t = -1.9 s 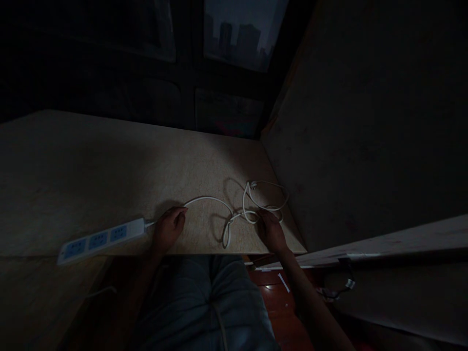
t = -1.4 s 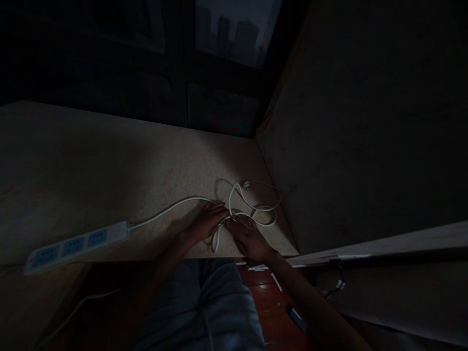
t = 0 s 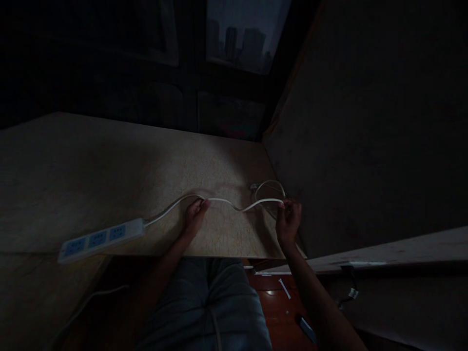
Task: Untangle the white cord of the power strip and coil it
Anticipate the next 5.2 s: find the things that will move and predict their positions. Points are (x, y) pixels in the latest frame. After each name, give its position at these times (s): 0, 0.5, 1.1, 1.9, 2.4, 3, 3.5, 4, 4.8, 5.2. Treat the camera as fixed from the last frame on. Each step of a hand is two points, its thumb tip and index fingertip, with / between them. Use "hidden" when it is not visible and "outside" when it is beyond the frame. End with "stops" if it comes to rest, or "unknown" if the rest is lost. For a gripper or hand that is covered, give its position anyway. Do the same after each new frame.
white power strip with cord: (211, 200) (197, 207) (208, 209) (204, 221) (203, 217) (209, 211) (199, 214) (197, 216) (188, 209) (185, 198)
left hand: (209, 203)/(206, 209) (185, 200)/(186, 201) (201, 203)/(200, 197) (193, 221)/(196, 208) (190, 220)/(193, 210) (204, 223)/(194, 203) (186, 216)/(184, 204) (194, 230)/(188, 212) (174, 213)/(173, 212) (147, 199)/(150, 198)
right hand: (282, 205)/(281, 204) (259, 228)/(255, 224) (260, 229)/(253, 224) (258, 229)/(253, 226) (258, 229)/(252, 226) (249, 236)/(240, 230) (209, 237)/(206, 226) (213, 233)/(206, 221) (250, 247)/(249, 236) (261, 239)/(260, 232)

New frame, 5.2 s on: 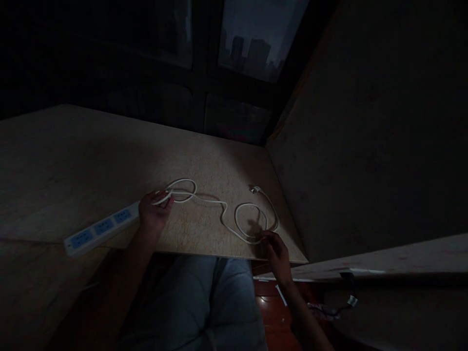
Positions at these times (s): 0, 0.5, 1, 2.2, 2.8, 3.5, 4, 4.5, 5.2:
white power strip with cord: (192, 195) (193, 202) (197, 205) (200, 207) (198, 207) (198, 209) (199, 207) (198, 207) (193, 202)
left hand: (154, 194)/(157, 194) (174, 218)/(173, 214) (240, 240)/(240, 221) (245, 240)/(236, 216) (237, 224)/(231, 221) (231, 226)/(234, 221) (235, 231)/(235, 233) (215, 221)/(211, 209) (227, 213)/(232, 204)
right hand: (265, 240)/(263, 234) (284, 225)/(279, 223) (268, 205)/(266, 199) (257, 204)/(253, 206) (241, 210)/(238, 210) (255, 224)/(259, 219) (260, 215)/(259, 213) (261, 215)/(257, 211) (241, 205)/(239, 206)

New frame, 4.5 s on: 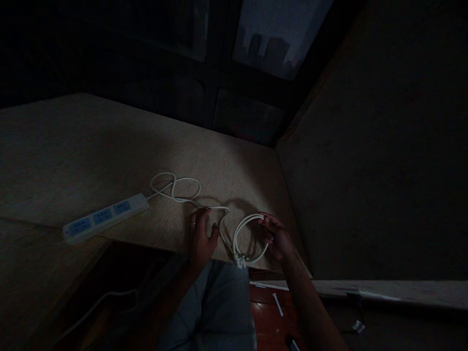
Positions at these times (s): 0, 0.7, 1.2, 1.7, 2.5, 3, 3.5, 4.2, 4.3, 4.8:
white power strip with cord: (199, 205) (194, 199) (199, 190) (200, 195) (203, 209) (201, 208) (196, 211) (197, 211) (196, 213) (202, 209)
left hand: (214, 222)/(212, 208) (228, 214)/(234, 205) (236, 200)/(226, 204) (237, 205)/(227, 205) (223, 240)/(218, 231) (231, 241)/(227, 238) unknown
right hand: (264, 220)/(260, 215) (244, 207)/(242, 208) (259, 212)/(262, 205) (239, 239)/(239, 235) (250, 245)/(247, 243) (223, 255)/(218, 250) (219, 253)/(213, 242) (226, 210)/(224, 205) (215, 211)/(212, 205) (221, 210)/(216, 207)

